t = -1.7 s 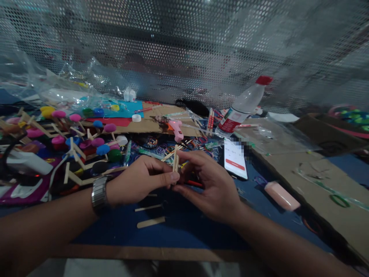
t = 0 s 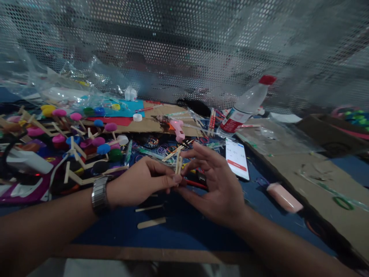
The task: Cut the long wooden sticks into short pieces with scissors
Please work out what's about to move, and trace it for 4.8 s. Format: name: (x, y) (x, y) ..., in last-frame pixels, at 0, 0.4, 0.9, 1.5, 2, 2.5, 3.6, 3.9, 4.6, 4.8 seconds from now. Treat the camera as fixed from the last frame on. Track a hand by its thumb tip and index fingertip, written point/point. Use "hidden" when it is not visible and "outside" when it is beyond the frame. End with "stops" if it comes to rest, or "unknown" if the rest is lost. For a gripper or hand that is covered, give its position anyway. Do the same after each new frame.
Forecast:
thin wooden sticks bunch: (178, 167) (177, 166) (177, 167) (177, 167) (180, 168) (180, 168) (177, 171) (177, 172) stops
left hand: (184, 182)/(177, 193) (184, 180)/(176, 192) (184, 178)/(173, 195) (184, 180)/(175, 193) (184, 181)/(175, 197) (185, 182)/(177, 195) (184, 184)/(171, 200) (182, 186)/(178, 199) (185, 176)/(173, 181) (188, 177)/(173, 181)
right hand: (178, 185)/(194, 144) (178, 184)/(192, 145) (177, 186)/(191, 144) (178, 186)/(192, 144) (177, 187)/(195, 142) (177, 187)/(194, 144) (179, 190)/(193, 150) (178, 192)/(191, 143) stops

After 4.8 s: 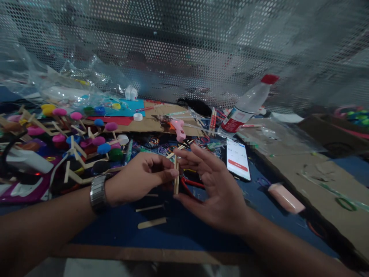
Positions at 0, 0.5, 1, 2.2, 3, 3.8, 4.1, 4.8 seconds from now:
thin wooden sticks bunch: (176, 175) (174, 175) (173, 175) (174, 172) (165, 155) (166, 159) (166, 156) (174, 170)
large scissors with red and yellow handles: (188, 176) (188, 176) (188, 176) (188, 176) (188, 176) (187, 176) (187, 171) (230, 117)
left hand: (188, 177)/(174, 181) (186, 177)/(170, 179) (182, 178)/(169, 179) (188, 182)/(172, 176) (173, 156)/(169, 159) (176, 160)/(169, 161) (175, 160)/(170, 163) (182, 174)/(177, 177)
right hand: (178, 194)/(192, 144) (175, 194)/(184, 153) (175, 192)/(181, 149) (177, 187)/(182, 149) (203, 166)/(195, 163) (193, 183)/(185, 165) (196, 180)/(179, 159) (205, 145)/(209, 123)

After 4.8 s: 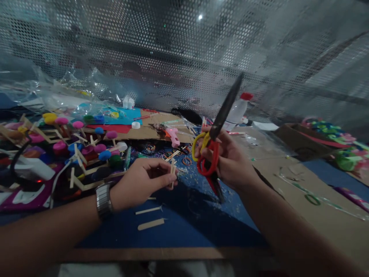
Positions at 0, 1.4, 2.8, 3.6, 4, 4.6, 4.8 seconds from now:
thin wooden sticks bunch: (172, 174) (168, 169) (170, 176) (174, 175) (173, 179) (170, 181) (171, 184)
large scissors with red and yellow handles: (214, 132) (203, 153) (191, 181) (196, 184) (194, 183) (188, 182) (188, 185)
small red-handled cutters: (214, 185) (186, 164) stops
left hand: (179, 177)/(175, 181) (177, 173)/(171, 173) (176, 183)/(174, 186) (176, 181)/(176, 183) (180, 183)/(174, 185) (177, 183)/(174, 187) (178, 186)/(172, 190)
right hand: (198, 152)/(201, 133) (210, 171)/(193, 160) (193, 198)/(182, 177) (202, 198)/(190, 192) (199, 202)/(192, 195) (202, 205)/(184, 196) (201, 206)/(180, 191)

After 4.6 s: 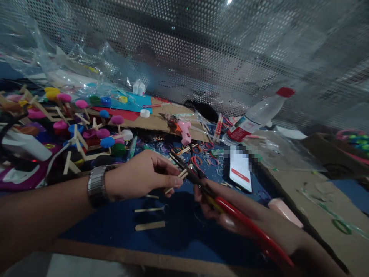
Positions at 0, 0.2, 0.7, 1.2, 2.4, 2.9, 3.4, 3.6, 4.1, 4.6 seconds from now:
thin wooden sticks bunch: (178, 181) (178, 184) (180, 172) (180, 168) (177, 174) (178, 172) (178, 173) (178, 173) (179, 174) (179, 176)
left hand: (186, 184)/(181, 187) (186, 188)/(178, 191) (184, 174)/(181, 174) (185, 168)/(182, 167) (184, 176)/(181, 174) (184, 175)/(182, 173) (185, 175)/(182, 173) (184, 175)/(181, 173) (185, 176)/(182, 177) (185, 180)/(180, 180)
right hand: (216, 217)/(191, 199) (214, 218)/(187, 193) (205, 198)/(191, 193) (205, 198)/(191, 191) (200, 202)/(183, 191) (202, 199)/(188, 191) (203, 199)/(190, 190) (204, 199)/(189, 185) (205, 206)/(187, 183) (203, 205)/(185, 182)

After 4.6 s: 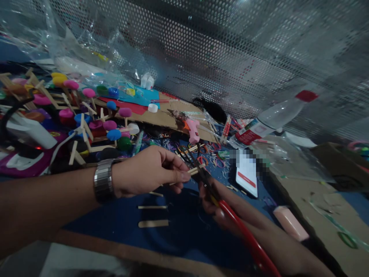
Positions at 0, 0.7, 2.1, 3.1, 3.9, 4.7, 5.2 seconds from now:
thin wooden sticks bunch: (188, 175) (189, 177) (195, 171) (201, 171) (200, 174) (200, 169) (203, 177)
left hand: (194, 179)/(189, 179) (195, 181)/(190, 181) (189, 174)/(196, 187) (193, 175)/(188, 187) (189, 176)/(198, 191) (185, 172)/(189, 184) (186, 177)/(195, 192)
right hand: (213, 207)/(191, 181) (212, 224)/(189, 186) (207, 207)/(197, 188) (212, 210)/(204, 195) (212, 210)/(202, 190) (213, 209)/(205, 189) (206, 211)/(201, 189)

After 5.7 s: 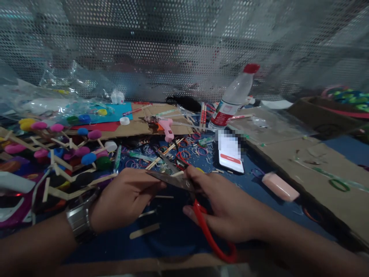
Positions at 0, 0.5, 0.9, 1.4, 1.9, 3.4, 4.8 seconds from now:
thin wooden sticks bunch: (173, 176) (173, 177) (164, 166) (161, 166) (161, 168) (156, 162) (159, 171)
large scissors with red and yellow handles: (190, 189) (193, 191) (194, 183) (188, 182) (189, 182) (202, 164) (190, 182)
left hand: (160, 182)/(157, 202) (162, 184)/(152, 205) (159, 174)/(156, 193) (159, 175)/(149, 191) (161, 173)/(154, 191) (157, 163)/(158, 185) (160, 173)/(164, 186)
right hand: (185, 207)/(181, 190) (191, 207)/(184, 192) (184, 202)/(186, 189) (181, 201)/(185, 199) (186, 202)/(184, 200) (189, 182)/(192, 174) (185, 196)/(178, 185)

